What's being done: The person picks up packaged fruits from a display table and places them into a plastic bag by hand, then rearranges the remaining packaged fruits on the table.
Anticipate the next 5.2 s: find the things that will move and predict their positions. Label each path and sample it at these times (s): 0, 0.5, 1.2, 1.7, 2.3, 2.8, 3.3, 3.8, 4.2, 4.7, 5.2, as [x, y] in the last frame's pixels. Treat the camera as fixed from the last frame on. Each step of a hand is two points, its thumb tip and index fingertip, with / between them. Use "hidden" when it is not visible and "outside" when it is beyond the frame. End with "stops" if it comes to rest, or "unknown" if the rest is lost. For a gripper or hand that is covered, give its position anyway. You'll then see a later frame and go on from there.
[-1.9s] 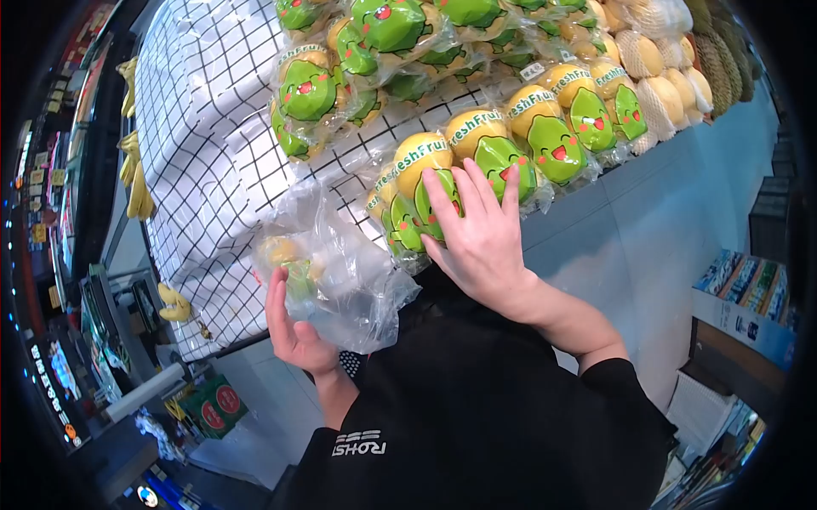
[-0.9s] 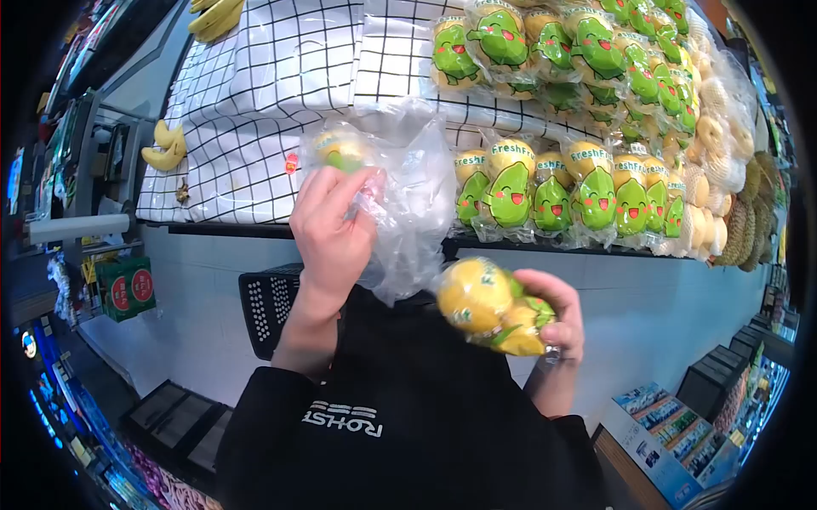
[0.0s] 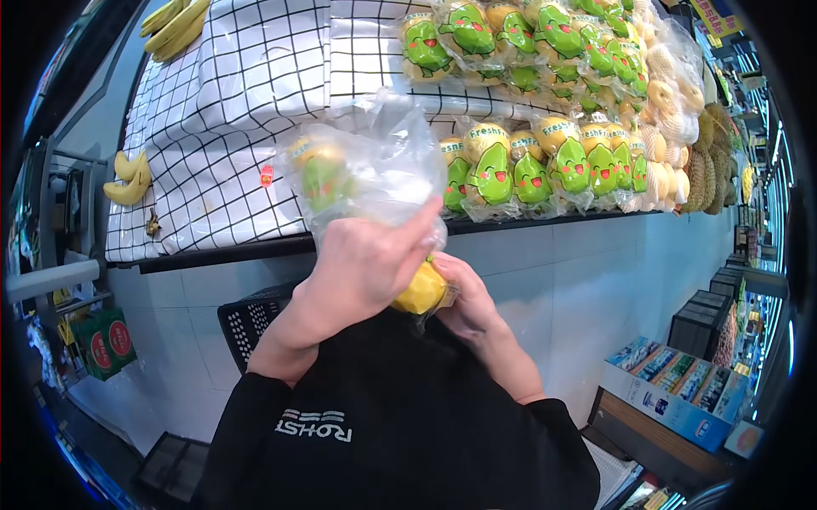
clear plastic bag: [370, 172] [370, 185] [372, 188] [369, 219] [363, 211] [355, 212] [340, 186] [356, 188] stops
FreshFruit pack of yellow fruit: [416, 286] [374, 186] [364, 167] [358, 158] [351, 170] [332, 169] [300, 147] [306, 151] stops
FreshFruit pack of yellow fruit: [322, 172] [322, 172] [322, 172] [307, 177] [303, 184] [290, 202] stops
left hand: [419, 241]/[438, 196] [436, 270]/[456, 234] [428, 270]/[452, 244] [315, 175]/[278, 153] [311, 185]/[281, 155] [304, 204]/[248, 191] [284, 213]/[252, 197] [231, 179]/[224, 178] [416, 241]/[394, 195] [583, 154]/[571, 111] [571, 138]/[554, 112]
right hand: [436, 261]/[406, 246] [398, 189]/[382, 177] [367, 173]/[374, 148] [351, 198]/[376, 142] [356, 213]/[366, 157] [350, 204]/[349, 147] [324, 177]/[327, 143] [550, 210]/[546, 201] [583, 205]/[573, 196] [588, 202]/[575, 193] [580, 200]/[569, 190]

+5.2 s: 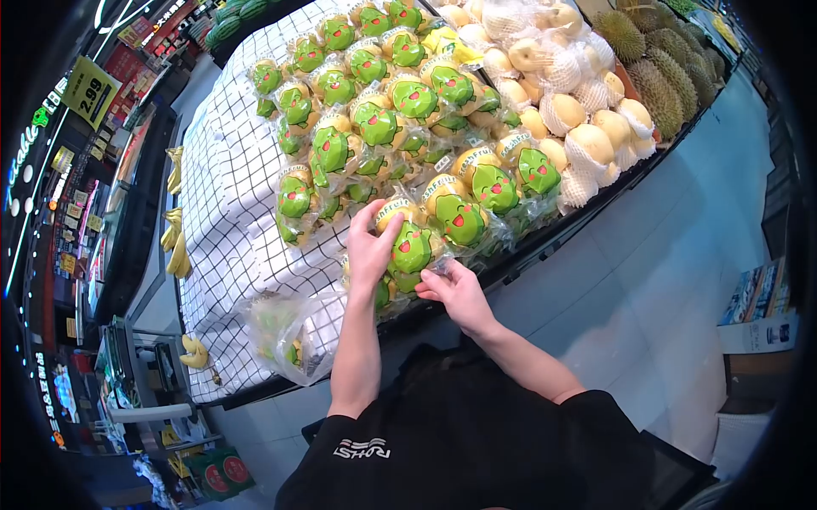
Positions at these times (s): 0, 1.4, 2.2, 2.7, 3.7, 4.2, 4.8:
clear plastic bag: [294, 334] [271, 339] [262, 337] [269, 331] [288, 330] [278, 336] [279, 329]
FreshFruit pack of yellow fruit: [406, 240] [295, 341] [249, 352] [262, 342] [266, 345] [259, 343] [259, 342]
left hand: [402, 218]/[385, 204] [294, 370]/[289, 363] [267, 374]/[265, 361] [261, 372]/[264, 353] [243, 341]/[238, 328] [236, 340]/[241, 331] [208, 343]/[205, 329]
right hand: [423, 272]/[420, 265] [295, 348]/[298, 337] [260, 357]/[245, 338] [268, 341]/[265, 310] [255, 335]/[252, 323] [262, 333]/[264, 315] [393, 285]/[389, 283]

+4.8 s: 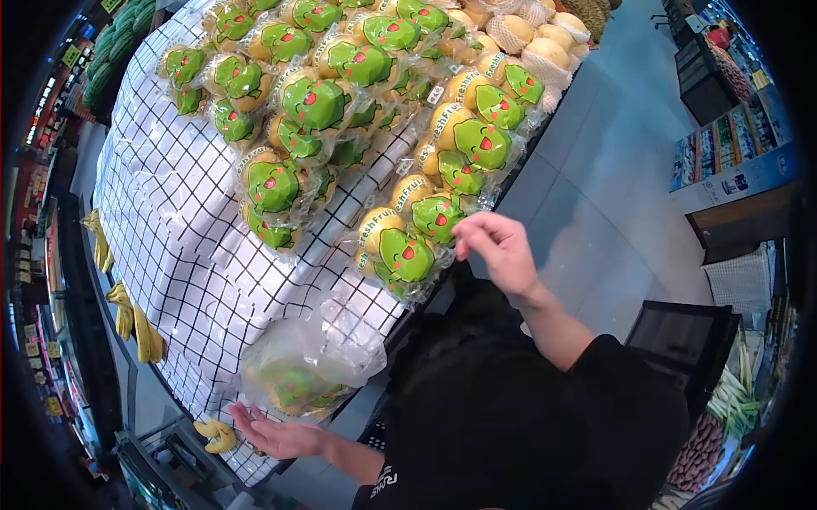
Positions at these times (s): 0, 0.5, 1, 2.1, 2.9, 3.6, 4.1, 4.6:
clear plastic bag: [310, 361] [310, 361] [310, 361] [294, 378] [289, 380] [286, 375] [288, 373] [298, 359]
FreshFruit pack of yellow fruit: [472, 138] [472, 138] [472, 137] [387, 303] [285, 402] [253, 375] stops
left hand: [248, 425]/[232, 410] [458, 157]/[427, 135] [466, 116]/[435, 98] [343, 359]/[310, 368] [351, 387]/[328, 376] [346, 394]/[328, 378] [250, 423]/[236, 414] [273, 409]/[260, 413]
right hand: [462, 230]/[452, 232] [518, 159]/[512, 152] [514, 173]/[491, 150] [402, 306]/[376, 273] [292, 393]/[285, 381] [251, 372]/[254, 356] [268, 375]/[251, 345] [272, 378]/[256, 355]

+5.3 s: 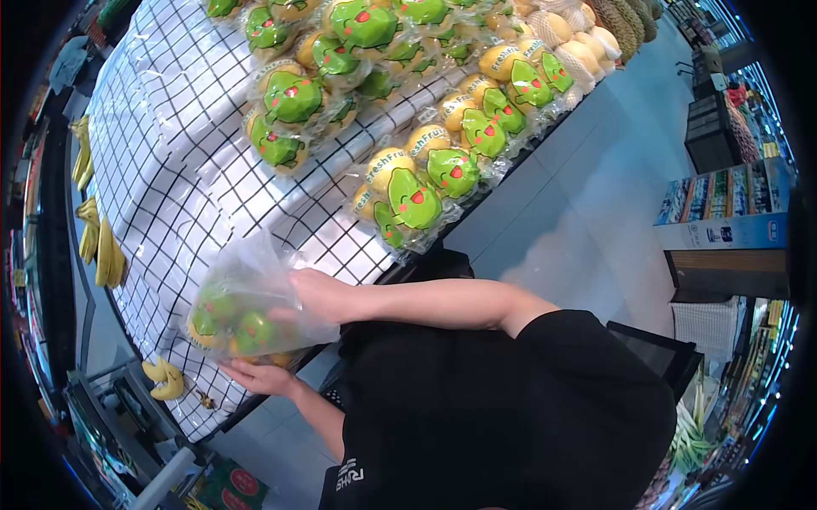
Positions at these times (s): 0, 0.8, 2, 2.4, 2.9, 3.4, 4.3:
FreshFruit pack of yellow fruit: [521, 76] [521, 76] [552, 76] [510, 118] [339, 277] [261, 328] [240, 349]
left hand: [231, 362]/[217, 359] [483, 128]/[463, 98] [575, 98]/[523, 45] [527, 154]/[487, 113] [322, 320]/[282, 323] [311, 332]/[296, 334] [310, 308]/[295, 299]
right hand: [276, 320]/[254, 291] [576, 113]/[567, 116] [568, 134]/[556, 83] [554, 144]/[511, 103] [364, 276]/[340, 244] [267, 308]/[256, 288] [244, 312]/[233, 292]

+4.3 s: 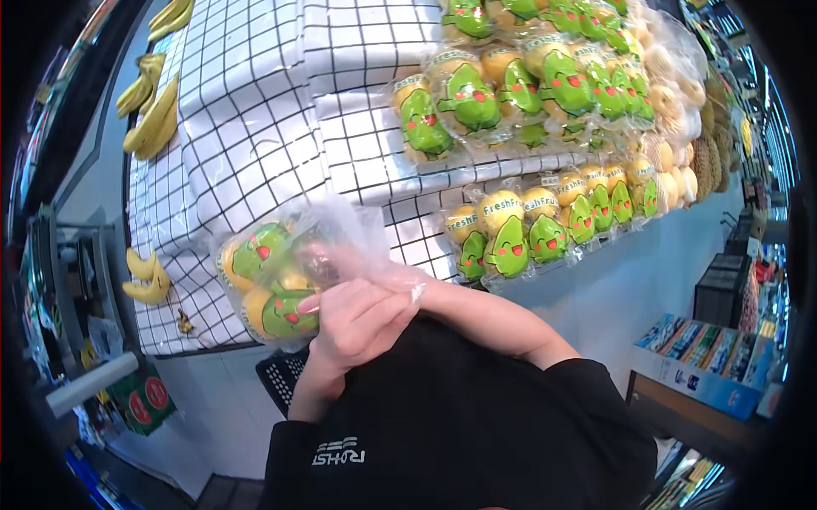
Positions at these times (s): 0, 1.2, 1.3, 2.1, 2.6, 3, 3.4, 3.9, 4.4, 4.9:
clear plastic bag: [306, 270] [314, 277] [314, 277] [314, 277] [314, 277] [314, 277] [314, 277] [324, 273] [322, 278] [307, 281]
FreshFruit pack of yellow fruit: [646, 189] [646, 189] [646, 189] [650, 195] [661, 217] [636, 233] [558, 239] [365, 279] [344, 273] [337, 265]
left hand: [411, 314]/[411, 303] [564, 266]/[557, 248] [602, 230]/[603, 210] [657, 191]/[648, 164] [669, 214]/[639, 170] [641, 256]/[618, 190] [531, 301]/[515, 281] [393, 321]/[374, 333] [392, 320]/[385, 314] [414, 330]/[379, 330]
right hand: [312, 275]/[304, 247] [655, 216]/[658, 216] [647, 210]/[647, 211] [640, 211]/[659, 198] [674, 245]/[665, 196] [642, 272]/[654, 198] [594, 262]/[577, 204] [373, 300]/[383, 252] [347, 291]/[352, 248] [342, 296]/[339, 254]

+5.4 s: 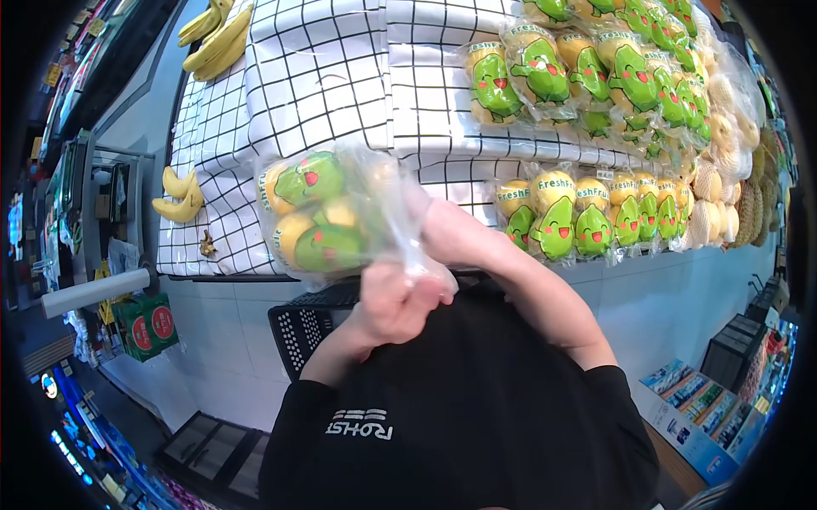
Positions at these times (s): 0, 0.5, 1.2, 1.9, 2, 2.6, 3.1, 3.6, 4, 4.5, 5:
clear plastic bag: [347, 214] [365, 224] [341, 213] [414, 183] [423, 183] [393, 160] [374, 165] [382, 164] [385, 163] [408, 171] [490, 170]
FreshFruit pack of yellow fruit: [380, 198] [404, 211] hidden hidden hidden hidden hidden hidden hidden hidden hidden
left hand: [442, 280]/[445, 289] [361, 287]/[399, 296] [228, 304]/[313, 282] [433, 280]/[430, 265] [433, 291]/[426, 262] [330, 155]/[335, 154] [288, 141]/[307, 145] [325, 149]/[332, 141] [321, 128]/[325, 119] [291, 158]/[283, 142] [408, 265]/[402, 195]
right hand: [389, 234]/[385, 197] [435, 234]/[448, 179] [411, 119]/[387, 114] [433, 38]/[411, 35] [444, 41]/[424, 37] [461, 187]/[480, 132] [429, 152]/[438, 127] [448, 189]/[462, 135] [419, 184]/[444, 127] [461, 220]/[481, 159] [652, 128]/[637, 116]

